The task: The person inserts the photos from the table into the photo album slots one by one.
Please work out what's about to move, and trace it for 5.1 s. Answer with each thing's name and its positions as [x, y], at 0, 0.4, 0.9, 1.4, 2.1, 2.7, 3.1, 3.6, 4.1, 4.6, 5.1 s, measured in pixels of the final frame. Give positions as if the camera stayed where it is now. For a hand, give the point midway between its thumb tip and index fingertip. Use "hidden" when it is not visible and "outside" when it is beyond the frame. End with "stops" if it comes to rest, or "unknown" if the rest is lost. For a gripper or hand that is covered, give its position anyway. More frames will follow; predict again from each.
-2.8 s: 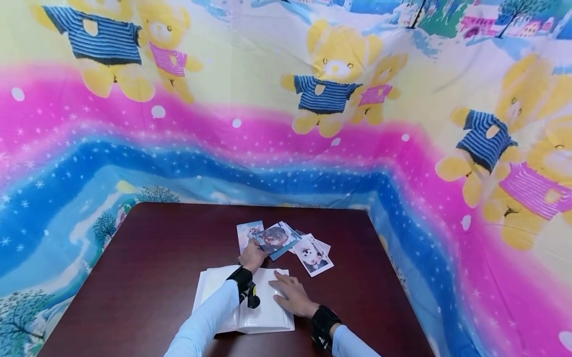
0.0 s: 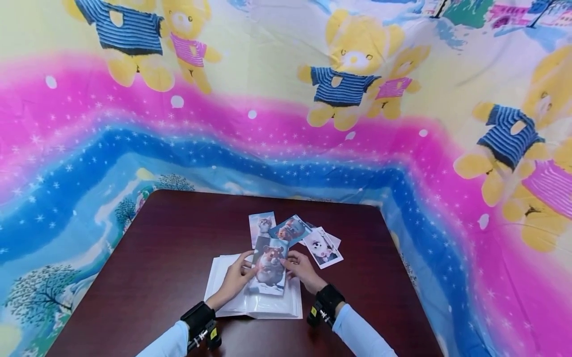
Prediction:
gray hamster photo: [270, 266] [282, 243] [285, 229] [278, 231] [279, 235] [277, 238] [278, 240] [273, 249] [269, 254] [271, 262] [268, 273]
left hand: [256, 260] [261, 267] [274, 280] [273, 280] [273, 281] [272, 279] [272, 278] [274, 280] [275, 304] stops
right hand: [282, 261] [294, 242] [298, 230] [290, 232] [292, 239] [291, 240] [293, 241] [284, 234] [278, 235] [280, 243] [281, 253]

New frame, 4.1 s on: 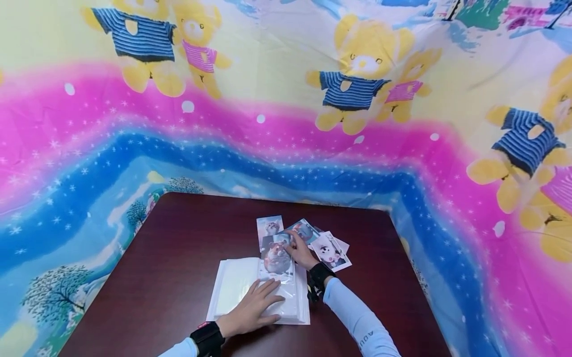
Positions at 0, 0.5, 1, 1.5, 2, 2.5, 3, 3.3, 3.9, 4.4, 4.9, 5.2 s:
gray hamster photo: [276, 258] [278, 266] [275, 277] [275, 281] [265, 275] hidden hidden hidden hidden hidden hidden hidden
left hand: [282, 309] [281, 310] [282, 309] [284, 308] [261, 260] [237, 270] [242, 281] [247, 279] [284, 248] [284, 243] [291, 240] [292, 240]
right hand: [285, 239] [288, 247] [289, 257] [287, 257] [272, 258] [265, 278] [291, 281] [290, 279] [289, 288] stops

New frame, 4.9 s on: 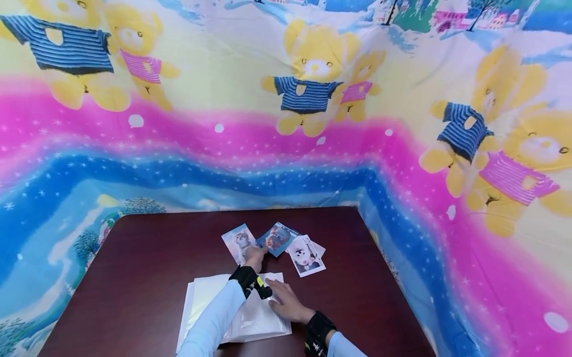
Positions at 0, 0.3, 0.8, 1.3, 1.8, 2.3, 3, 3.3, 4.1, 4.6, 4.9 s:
teal photo of an orange animal: [277, 239] [277, 238] [279, 239] [279, 238] [279, 238] [252, 252] [254, 268] [246, 273] [259, 240] [253, 242] [253, 245]
left hand: [264, 249] [265, 249] [265, 243] [262, 242] [261, 241] [231, 239] [230, 254] [238, 275] [250, 293] [254, 299] [254, 299]
right hand: [266, 296] [266, 297] [267, 299] [266, 299] [265, 297] [275, 276] [267, 276] [255, 282] [271, 245] [266, 248] [265, 251]

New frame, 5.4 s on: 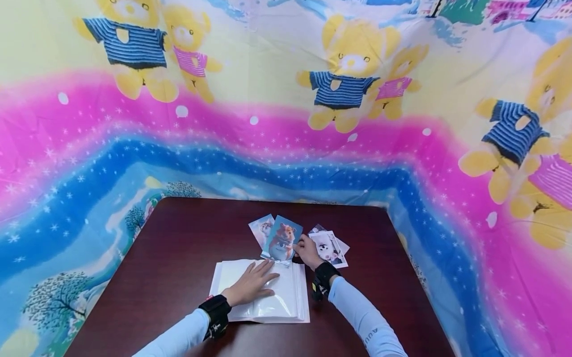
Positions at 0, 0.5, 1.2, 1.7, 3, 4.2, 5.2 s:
teal photo of an orange animal: [282, 241] [280, 243] [276, 250] [274, 263] [255, 276] hidden hidden
left hand: [276, 285] [276, 285] [276, 286] [276, 307] [250, 276] [253, 258] [270, 245]
right hand: [297, 247] [293, 248] [288, 236] [285, 243] [266, 254] [283, 274] [283, 274]

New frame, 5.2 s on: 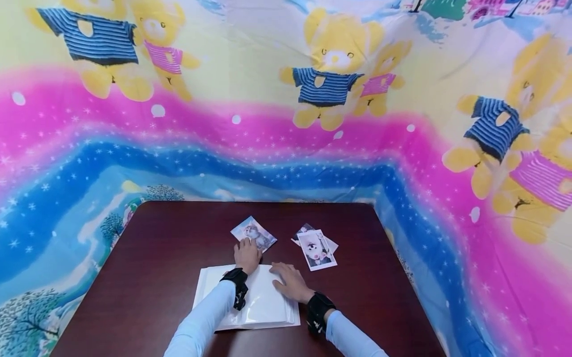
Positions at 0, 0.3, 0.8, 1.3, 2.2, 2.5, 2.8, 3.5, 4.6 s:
pastel kitten photo: [254, 236] [259, 235] [260, 235] [267, 233] [257, 247] [256, 258] [256, 272] [275, 244] [265, 241]
left hand: [258, 248] [259, 246] [255, 245] [255, 247] [244, 264] [243, 272] [243, 267] [262, 286] [266, 288]
right hand: [271, 277] [272, 277] [271, 277] [272, 278] [279, 255] [273, 266] [273, 275] [289, 243] [276, 242]

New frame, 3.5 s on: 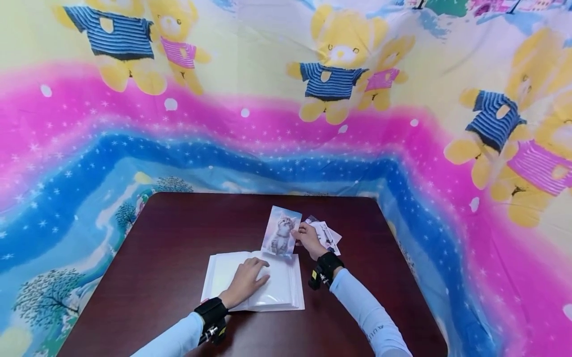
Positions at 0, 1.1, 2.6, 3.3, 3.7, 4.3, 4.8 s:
pastel kitten photo: [282, 232] [272, 230] [268, 245] [268, 267] [269, 273] [243, 263] hidden
left hand: [268, 272] [273, 274] [276, 293] [276, 296] [276, 297] [244, 250] [222, 266]
right hand: [294, 233] [282, 232] [277, 227] [275, 245] [277, 251] [250, 256] [271, 264]

